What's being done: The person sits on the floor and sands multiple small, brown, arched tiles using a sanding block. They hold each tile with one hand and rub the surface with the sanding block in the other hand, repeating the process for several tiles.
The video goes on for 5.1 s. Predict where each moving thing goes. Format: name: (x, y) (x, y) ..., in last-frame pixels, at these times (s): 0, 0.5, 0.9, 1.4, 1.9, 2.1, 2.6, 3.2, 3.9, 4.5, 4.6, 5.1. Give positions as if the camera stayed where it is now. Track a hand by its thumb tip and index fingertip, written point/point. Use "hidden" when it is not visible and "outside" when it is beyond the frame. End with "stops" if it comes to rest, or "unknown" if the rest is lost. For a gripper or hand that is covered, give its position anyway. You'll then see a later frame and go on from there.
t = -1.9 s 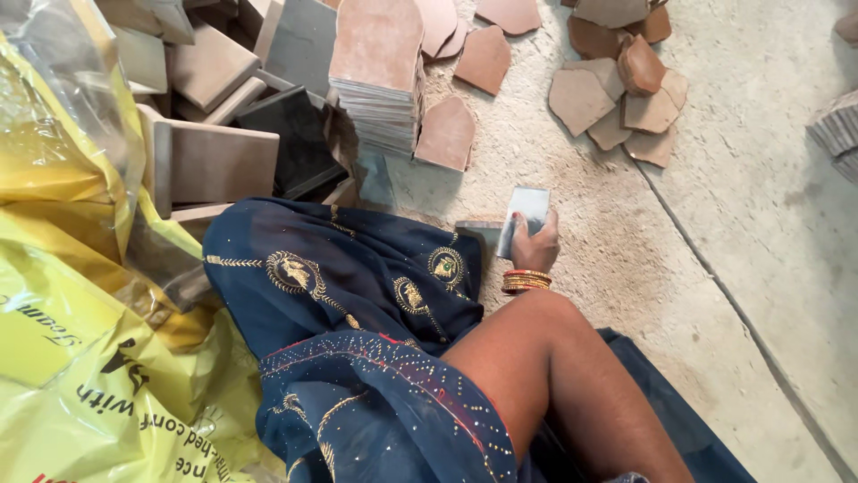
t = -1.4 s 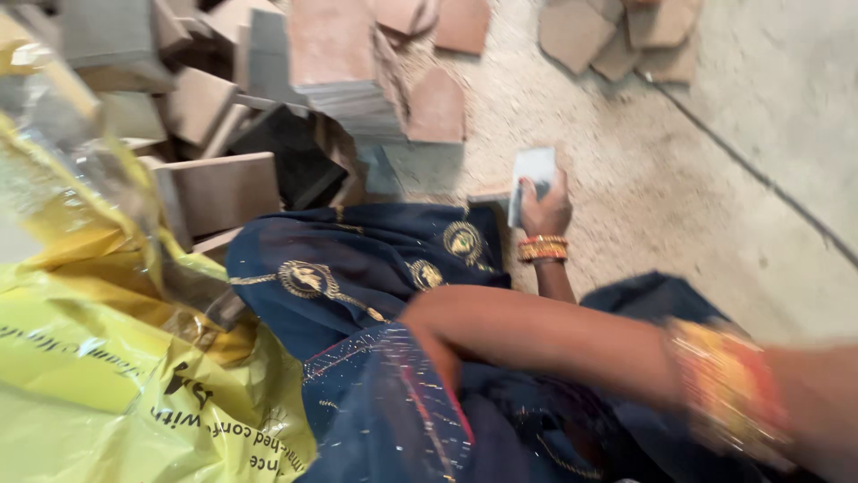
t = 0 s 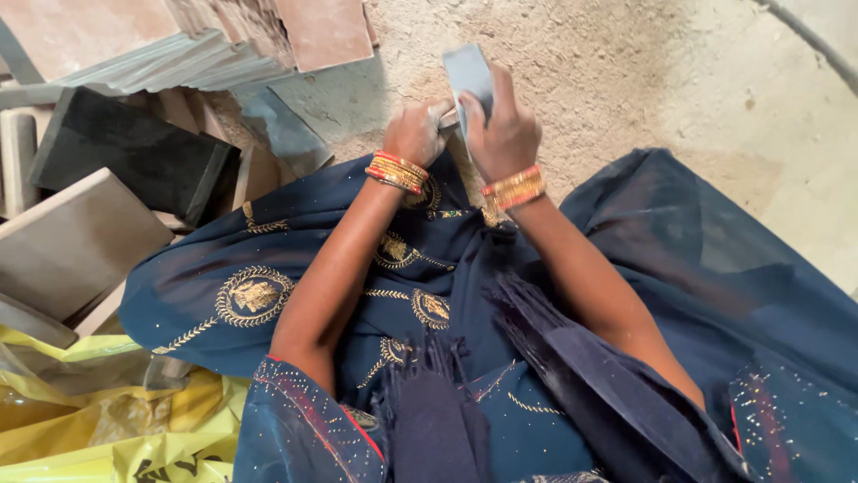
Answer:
grey sanding block: (469, 89) (447, 103) (468, 110) (471, 94) (485, 104) (478, 97) (477, 101) (479, 102) (481, 117) (477, 125) (472, 117) (471, 116)
left hand: (450, 122)/(458, 102) (437, 125)/(431, 119) (449, 122)/(451, 104) (445, 124)/(449, 108) (447, 122)/(456, 99) (446, 125)/(458, 99) (450, 124)/(459, 99) (445, 126)/(455, 101) (443, 124)/(450, 102) (444, 123)/(449, 108) (442, 126)/(448, 111) (438, 129)/(446, 114)
right hand: (464, 86)/(486, 54) (455, 100)/(475, 72) (463, 110)/(489, 80) (476, 89)/(500, 64) (475, 93)/(499, 80) (470, 91)/(501, 73) (469, 86)/(500, 67) (469, 87)/(497, 68) (468, 108)/(495, 90) (463, 101)/(491, 82) (461, 103)/(489, 87) (456, 112)/(488, 91)

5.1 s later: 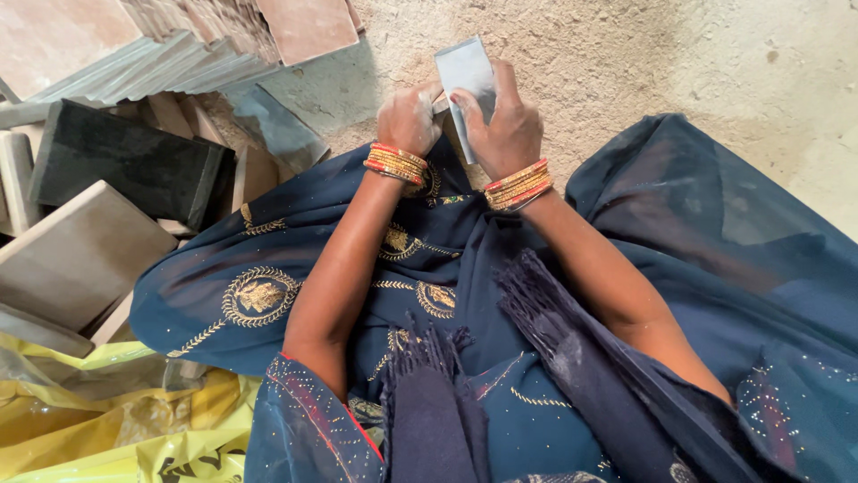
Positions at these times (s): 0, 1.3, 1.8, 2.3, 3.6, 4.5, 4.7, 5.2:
grey sanding block: (468, 94) (473, 80) (464, 86) (452, 62) (476, 66) (442, 95) (443, 95) (462, 59)
dusty pinkish-brown arched tile: (440, 103) (437, 98) (434, 101) (437, 100) (429, 88) (407, 101) (408, 101) (438, 107)
left hand: (437, 110)/(444, 94) (440, 106)/(446, 81) (443, 104)/(444, 82) (434, 107)/(444, 86) (416, 101)/(428, 78) (403, 105)/(417, 86) (412, 104)/(419, 85) (424, 117)/(435, 102)
right hand: (452, 91)/(484, 65) (464, 79)/(489, 58) (455, 85)/(481, 62) (447, 73)/(473, 48) (463, 58)/(486, 40) (431, 94)/(461, 70) (432, 95)/(463, 70) (456, 62)/(480, 45)

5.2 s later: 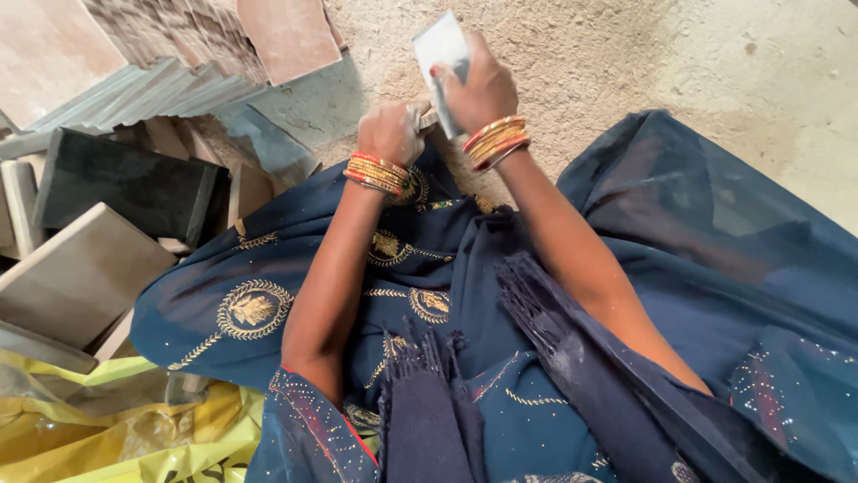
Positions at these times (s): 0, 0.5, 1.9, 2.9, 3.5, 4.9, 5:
grey sanding block: (445, 70) (485, 77) (441, 93) (470, 81) (485, 66) (459, 73) (459, 113)
dusty pinkish-brown arched tile: (426, 118) (418, 93) (412, 113) (423, 108) (400, 78) (431, 80) (431, 80)
left hand: (413, 128)/(424, 113) (414, 97)/(412, 83) (411, 124)/(419, 114) (416, 121)/(418, 112) (370, 76)/(382, 68) (409, 120)/(406, 102) (411, 121)/(407, 101)
right hand: (439, 73)/(461, 55) (476, 66)/(489, 57) (430, 88)/(456, 65) (465, 77)/(492, 58) (487, 71)/(502, 40) (460, 101)/(442, 69) (457, 120)/(443, 92)

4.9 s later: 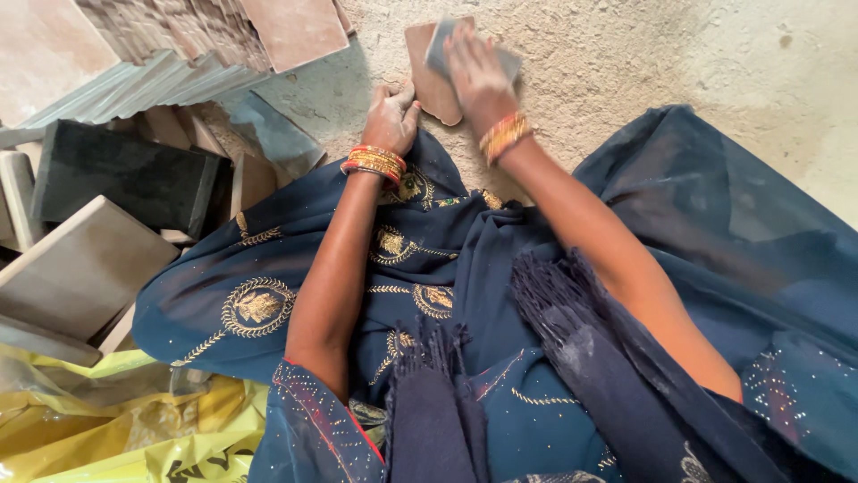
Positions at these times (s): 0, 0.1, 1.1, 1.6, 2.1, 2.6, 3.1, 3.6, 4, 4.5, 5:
grey sanding block: (472, 56) (470, 99) (492, 58) (466, 104) (455, 91) (446, 41) (481, 99) (493, 102) (494, 99) (493, 111) (499, 73)
dusty pinkish-brown arched tile: (441, 70) (441, 70) (441, 70) (441, 70) (441, 70) (441, 70) (441, 70) (441, 67) (440, 62) (441, 58) (442, 53)
left hand: (417, 104)/(414, 85) (420, 105)/(416, 84) (426, 103)/(417, 82) (405, 102)/(411, 77) (404, 102)/(399, 74) (397, 97)/(382, 62) (417, 100)/(399, 56) (415, 100)/(412, 59) stops
right hand: (471, 86)/(454, 51) (467, 106)/(454, 76) (484, 75)/(470, 37) (450, 106)/(438, 70) (437, 103)/(426, 67) (424, 74)/(417, 33) (476, 108)/(460, 72) (487, 101)/(477, 65) (488, 100)/(484, 59) (482, 105)/(481, 68) (497, 94)/(503, 54)

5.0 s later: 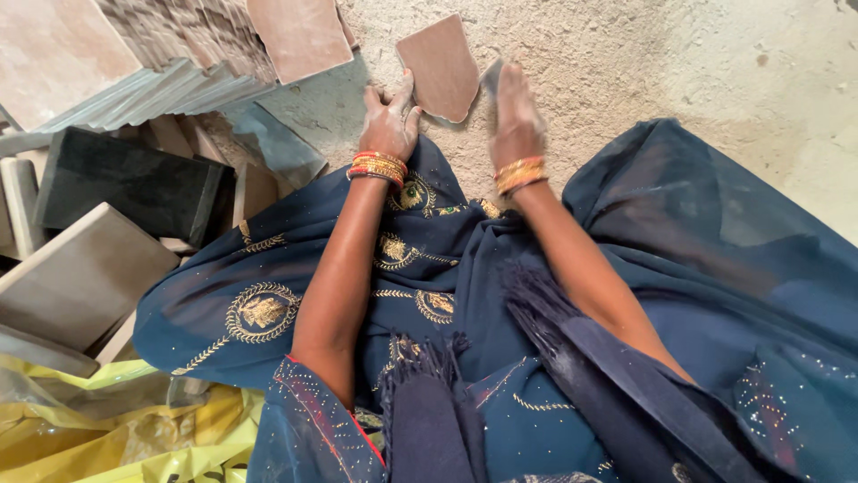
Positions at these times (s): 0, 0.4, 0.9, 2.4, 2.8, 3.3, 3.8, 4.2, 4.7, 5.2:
grey sanding block: (493, 89) (468, 72) (464, 128) (491, 18) (453, 73) (446, 93) (482, 74) (471, 71) (465, 90) (444, 94)
dusty pinkish-brown arched tile: (440, 68) (435, 65) (439, 64) (431, 37) (436, 56) (441, 78) (446, 99) (445, 94) (443, 96) (438, 114)
left hand: (418, 110)/(410, 70) (416, 113)/(407, 70) (407, 104)/(380, 61) (435, 30)/(418, 17) (462, 64)/(457, 49) (454, 93)/(451, 71) (454, 95)/(455, 85) (443, 111)/(433, 102) stops
right hand: (492, 108)/(498, 70) (457, 85)/(444, 46) (449, 125)/(434, 92) (492, 52)/outside (486, 76)/(458, 27) (469, 84)/(449, 46) (482, 71)/(473, 24) (488, 97)/(455, 44) (479, 113)/(456, 66) (489, 93)/(466, 58)

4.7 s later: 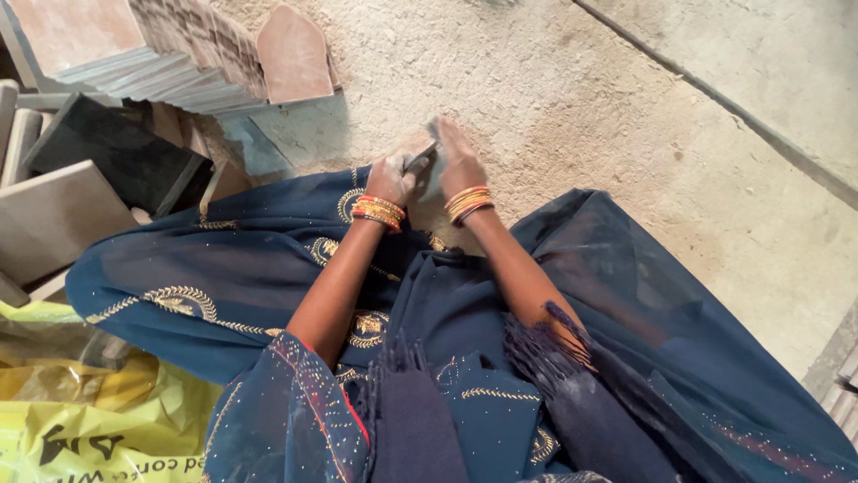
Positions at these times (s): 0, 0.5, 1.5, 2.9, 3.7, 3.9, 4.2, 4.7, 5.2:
grey sanding block: (437, 150) (421, 152) (503, 155) (471, 157) (484, 160) (482, 162) (476, 163) (479, 161) (485, 144)
dusty pinkish-brown arched tile: (420, 153) (413, 167) (299, 58) (272, 68) (289, 62) (280, 60) (281, 61) (295, 68) (295, 68)
orange-brown arched tile: hidden hidden hidden outside (425, 115) (425, 115) (425, 115) (424, 117) (431, 136)
left hand: (414, 168)/(413, 160) (416, 167)/(413, 157) (344, 72)/(278, 59) outside (329, 72)/(251, 85) (316, 69)/(249, 66) (310, 83)/(237, 66) (428, 134)/(378, 73) (413, 179)/(410, 101)
right hand: (448, 171)/(432, 130) (459, 156)/(442, 125) (498, 164)/(498, 144) (473, 159)/(473, 163) (475, 161)/(481, 145) (473, 163)/(477, 150) (469, 166)/(473, 153) (473, 163)/(475, 151) (479, 163)/(490, 140)

